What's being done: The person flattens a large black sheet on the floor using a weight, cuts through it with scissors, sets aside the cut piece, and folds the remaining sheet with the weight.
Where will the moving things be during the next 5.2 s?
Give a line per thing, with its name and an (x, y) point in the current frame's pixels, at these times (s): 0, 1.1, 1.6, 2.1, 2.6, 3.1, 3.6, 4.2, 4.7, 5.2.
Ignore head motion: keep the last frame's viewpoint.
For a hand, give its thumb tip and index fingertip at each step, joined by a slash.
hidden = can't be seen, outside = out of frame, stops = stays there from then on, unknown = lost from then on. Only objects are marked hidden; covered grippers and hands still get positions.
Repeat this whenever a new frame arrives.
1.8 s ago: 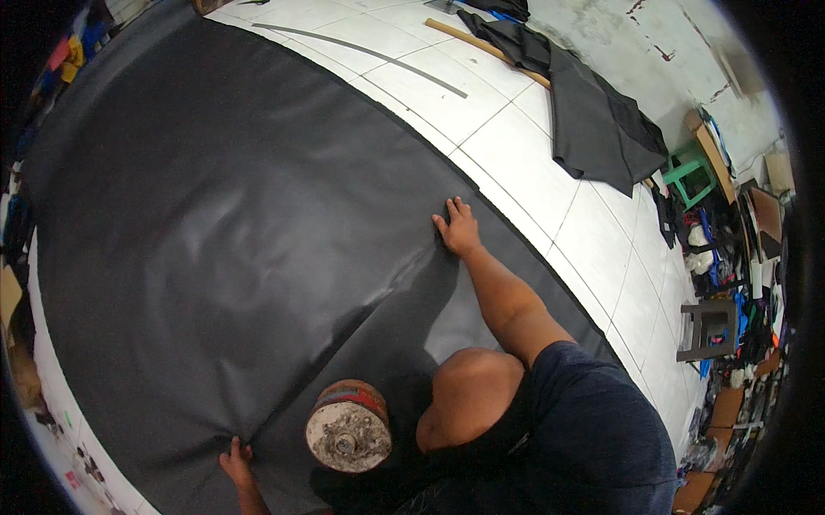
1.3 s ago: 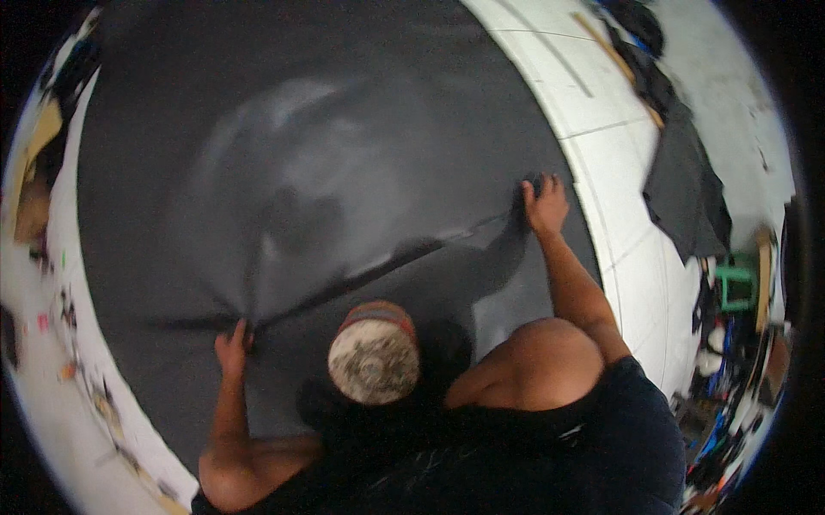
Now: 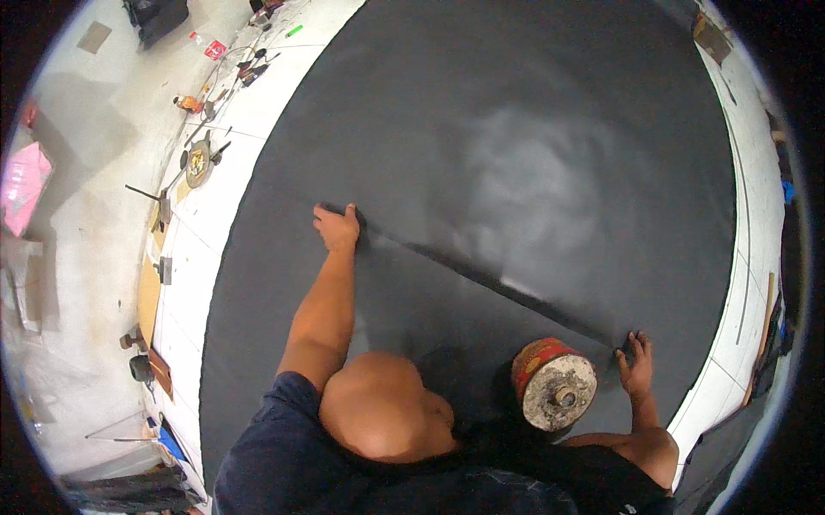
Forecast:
round red and white weight: (554, 385) (556, 384) (627, 315) (629, 302) stops
large black sheet: (490, 193) (590, 189) (546, 208) (601, 91) stops
left hand: (351, 207)/(315, 207) (452, 266)/(461, 236) (455, 266)/(471, 226) (458, 282)/(468, 244) (712, 434)/(697, 397) (684, 366)/(623, 352) unknown
right hand: (621, 355)/(634, 334) (542, 403)/(560, 384) (626, 328)/(639, 322) (625, 313)/(640, 307) outside outside unknown

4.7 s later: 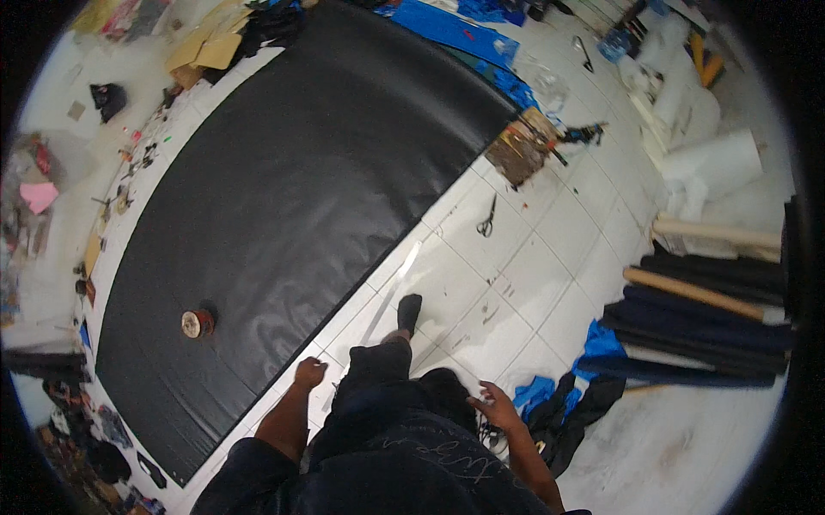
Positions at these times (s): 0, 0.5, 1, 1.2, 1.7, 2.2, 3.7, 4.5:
black-handled scissors: (487, 219) (487, 219) (487, 219) (487, 219) (487, 219) (487, 219) (485, 209) (435, 228)
large black sheet: (277, 212) (277, 212) (277, 212) (318, 243) (318, 235) (313, 234) (318, 207) (342, 209)
left hand: (329, 365)/(319, 363) (447, 350)/(447, 350) (411, 290)/(411, 291) (367, 271)/(368, 271) (355, 282)/(356, 283) (355, 280)/(355, 277) (420, 232)/(408, 221) (416, 228)/(412, 223)
right hand: (471, 402)/(481, 388) (519, 308)/(521, 308) (411, 218)/(405, 213) (384, 228)/(373, 217) (394, 233)/(383, 221) (415, 232)/(406, 222) (461, 232)/(461, 231) (445, 243)/(445, 249)

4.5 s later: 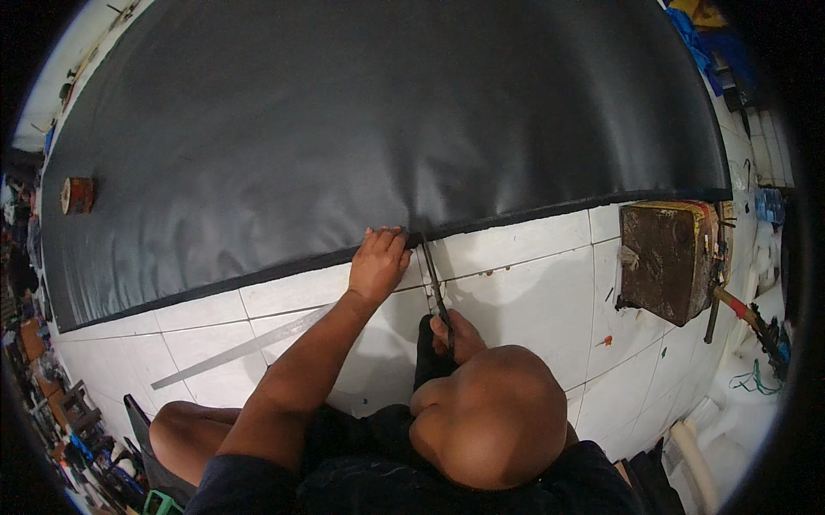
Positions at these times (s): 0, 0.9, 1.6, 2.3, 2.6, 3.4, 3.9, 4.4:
black-handled scissors: (436, 294) (427, 289) (425, 275) (416, 239) (415, 220) (404, 181) (397, 141) (396, 139)
large black sheet: (284, 122) (269, 130) (266, 124) (254, 111) (250, 106) (238, 91) (239, 82) (250, 97)
left hand: (405, 251)/(405, 237) (406, 251)/(406, 240) (402, 272)/(405, 243) (402, 281)/(404, 245) (399, 281)/(403, 248) (406, 285)/(405, 247) (428, 282)/(419, 235) (429, 288)/(423, 242)
right hand: (435, 332)/(429, 334) (419, 317)/(429, 324) (419, 308)/(427, 310) (409, 263)/(418, 281) (405, 247)/(415, 264) (393, 200)/(411, 221) (388, 159)/(400, 185) (385, 162)/(403, 184)

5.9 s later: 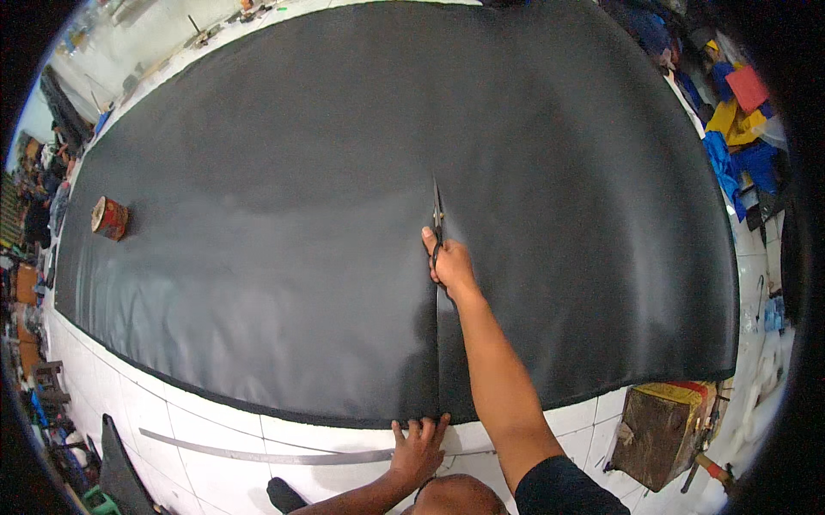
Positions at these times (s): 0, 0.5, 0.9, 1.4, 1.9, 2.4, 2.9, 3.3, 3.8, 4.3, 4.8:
black-handled scissors: (438, 223) (439, 196) (435, 163) (429, 164) (433, 163) (433, 160) (430, 120) (425, 98) (420, 67) stops
large black sheet: (290, 212) (292, 214) (291, 210) (295, 199) (309, 170) (310, 167) (310, 164) (307, 161) (303, 154) (321, 108) (308, 112)
left hand: (440, 455)/(445, 418) (440, 454)/(445, 417) (440, 458)/(446, 418) (435, 252)/(408, 217) (431, 259)/(408, 222) (436, 275)/(412, 241) (438, 280)/(414, 251) (437, 278)/(414, 251) (436, 280)/(412, 253) (400, 120)/(388, 111) (396, 93)/(383, 87)
right hand: (424, 230)/(434, 257) (423, 201)/(431, 226) (419, 165)/(427, 190) (419, 170)/(425, 195) (428, 171)/(429, 197) (426, 172)/(431, 195) (422, 127)/(426, 151) (414, 103)/(421, 125) (408, 66)/(415, 86) stops

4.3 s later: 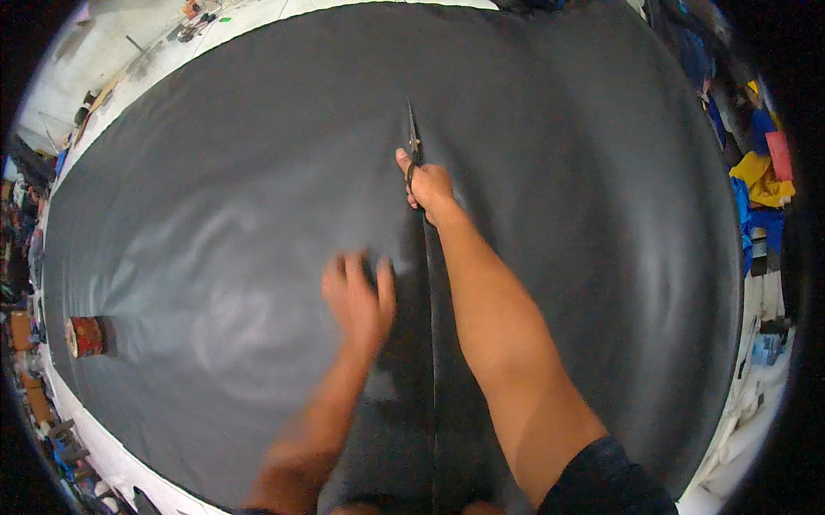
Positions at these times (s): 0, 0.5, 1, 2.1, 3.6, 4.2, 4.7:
black-handled scissors: (415, 145) (412, 176) (416, 170) (399, 71) (534, 379) (511, 310) (521, 477)
large black sheet: (264, 270) (251, 236) (256, 229) (251, 232) (195, 265) stops
left hand: (383, 275)/(363, 259) (373, 199)/(352, 184) (376, 205)/(356, 188) (374, 215)/(353, 196) (385, 209)/(358, 193) (404, 470)/(405, 450) outside
right hand: (391, 151)/(403, 180) (390, 161)/(399, 194) (397, 150)/(400, 183) (383, 55)/(391, 79) (510, 370)/(542, 355) (515, 384)/(539, 370) outside

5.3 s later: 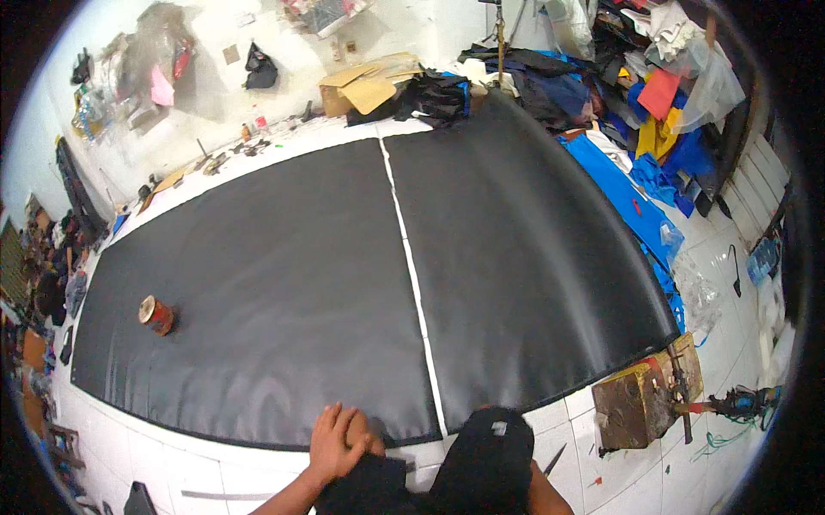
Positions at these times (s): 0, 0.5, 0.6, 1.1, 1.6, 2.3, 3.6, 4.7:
black-handled scissors: (553, 463) (533, 487) stops
black sheet on a roll: (528, 257) (540, 242) (517, 229) (541, 148) (505, 83) (440, 67) (202, 152) (157, 238)
left hand: (367, 438)/(352, 413) (382, 497)/(369, 469) (382, 511)/(372, 488) (499, 188)/(481, 219) (517, 139)/(502, 144) (371, 74)/(371, 86) (159, 166)/(164, 170) (133, 195)/(143, 204)
right hand: (498, 429)/(502, 427) (523, 374)/(525, 384) (550, 355)/(543, 369) (631, 296)/(629, 303) (520, 132)/(557, 141) (370, 245)/(393, 265) (81, 297)/(82, 309) (87, 335)/(91, 336)

